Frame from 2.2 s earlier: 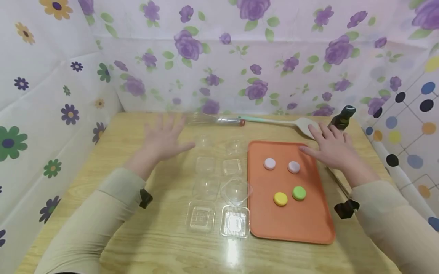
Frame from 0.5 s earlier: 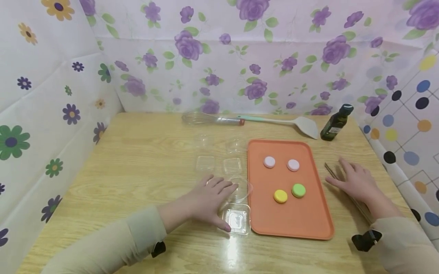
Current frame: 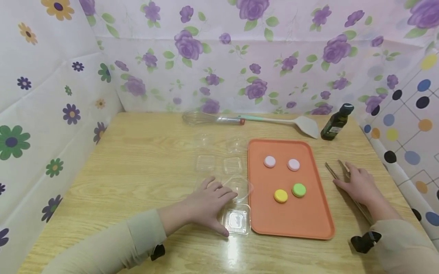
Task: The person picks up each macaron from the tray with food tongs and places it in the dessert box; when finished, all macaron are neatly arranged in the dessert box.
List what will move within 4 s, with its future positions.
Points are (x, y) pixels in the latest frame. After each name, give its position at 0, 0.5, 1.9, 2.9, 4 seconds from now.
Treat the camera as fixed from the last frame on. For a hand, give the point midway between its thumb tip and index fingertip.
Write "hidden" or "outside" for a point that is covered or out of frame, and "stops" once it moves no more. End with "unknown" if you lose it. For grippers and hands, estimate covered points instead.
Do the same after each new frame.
metal food tongs: (357, 196) (355, 192) (353, 199) (334, 192) (293, 208)
green macaron: (299, 190) (299, 190) (299, 190) (281, 185) (243, 210)
right hand: (333, 170) (327, 169) (307, 191) (290, 187) (254, 209)

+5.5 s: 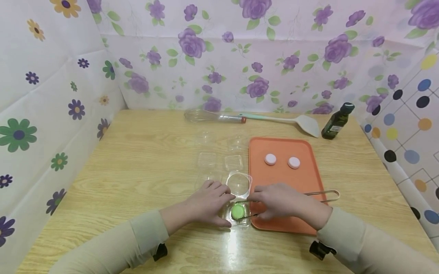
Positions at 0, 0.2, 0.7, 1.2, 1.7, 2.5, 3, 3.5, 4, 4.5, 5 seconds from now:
metal food tongs: (288, 202) (291, 202) (307, 190) (326, 178) (341, 177) (344, 177) (339, 171) (316, 161) (291, 158) (280, 159) (277, 159)
pink macaron: (294, 162) (294, 162) (294, 162) (294, 162) (294, 162) (295, 162) (291, 156) (271, 149) (247, 151) (238, 156) (236, 158)
left hand: (230, 209) (230, 209) (229, 184) (227, 161) (228, 154) stops
right hand: (248, 209) (251, 207) (267, 191) (285, 173) (300, 165) (301, 165) (298, 159) (277, 153) (255, 154) (246, 157) (243, 158)

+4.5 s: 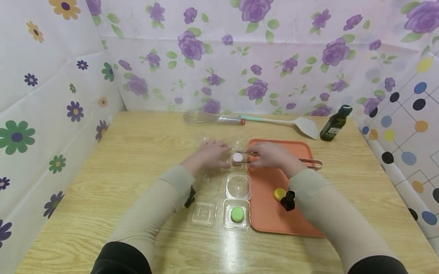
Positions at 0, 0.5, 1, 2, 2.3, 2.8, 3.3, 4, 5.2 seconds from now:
metal food tongs: (279, 161) (276, 160) (277, 160) (295, 164) (306, 166) (314, 170) (315, 171) (307, 165) (264, 156)
pink macaron: (270, 161) (270, 161) (270, 161) (270, 161) (270, 161) (270, 161) (270, 161) (262, 155) (223, 152)
left hand: (229, 155) (229, 156) (229, 155) (218, 151) (210, 152) (207, 154) stops
right hand: (245, 159) (243, 160) (243, 160) (258, 158) (267, 159) (276, 162) (276, 164) (268, 158) (230, 155)

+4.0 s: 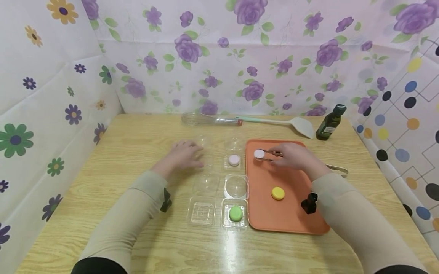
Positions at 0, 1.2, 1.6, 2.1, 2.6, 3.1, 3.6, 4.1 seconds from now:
metal food tongs: (303, 164) (261, 156) (254, 157) (242, 158) (240, 159) (240, 159) (241, 159) (247, 159)
pink macaron: (259, 155) (221, 152) (214, 155) (204, 157) stops
right hand: (265, 157) (228, 155) (222, 156) (212, 159) (211, 158) (212, 160) (211, 159) (218, 157)

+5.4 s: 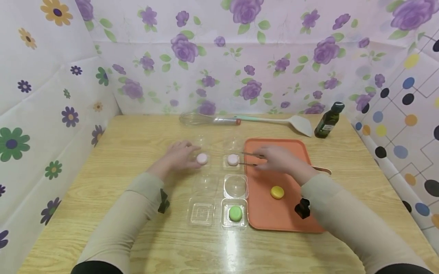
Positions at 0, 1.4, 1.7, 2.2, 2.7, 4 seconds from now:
metal food tongs: (285, 166) (313, 180) (319, 184) (327, 189) (328, 191) (286, 178)
yellow macaron: (277, 192) (277, 192) (277, 192) (277, 192) (277, 192) (239, 180)
left hand: (199, 155) (196, 192) (197, 199) (197, 204) (196, 205) (196, 209)
right hand: (250, 161) (275, 176) (279, 180) (285, 188) (285, 192) (249, 180)

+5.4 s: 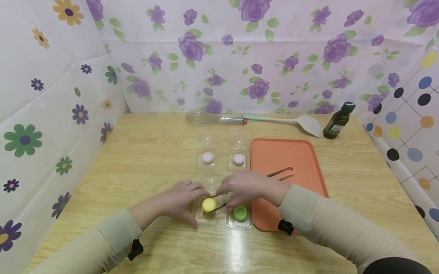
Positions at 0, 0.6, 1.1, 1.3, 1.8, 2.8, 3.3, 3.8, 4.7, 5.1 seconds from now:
metal food tongs: (252, 188) (248, 190) (248, 190) (248, 190) (255, 189) (299, 176) (326, 175) (339, 177) (349, 186) (351, 188)
right hand: (220, 200) (217, 203) (218, 203) (218, 203) (224, 199) (261, 173) (287, 165) (304, 159) (323, 157) (326, 161)

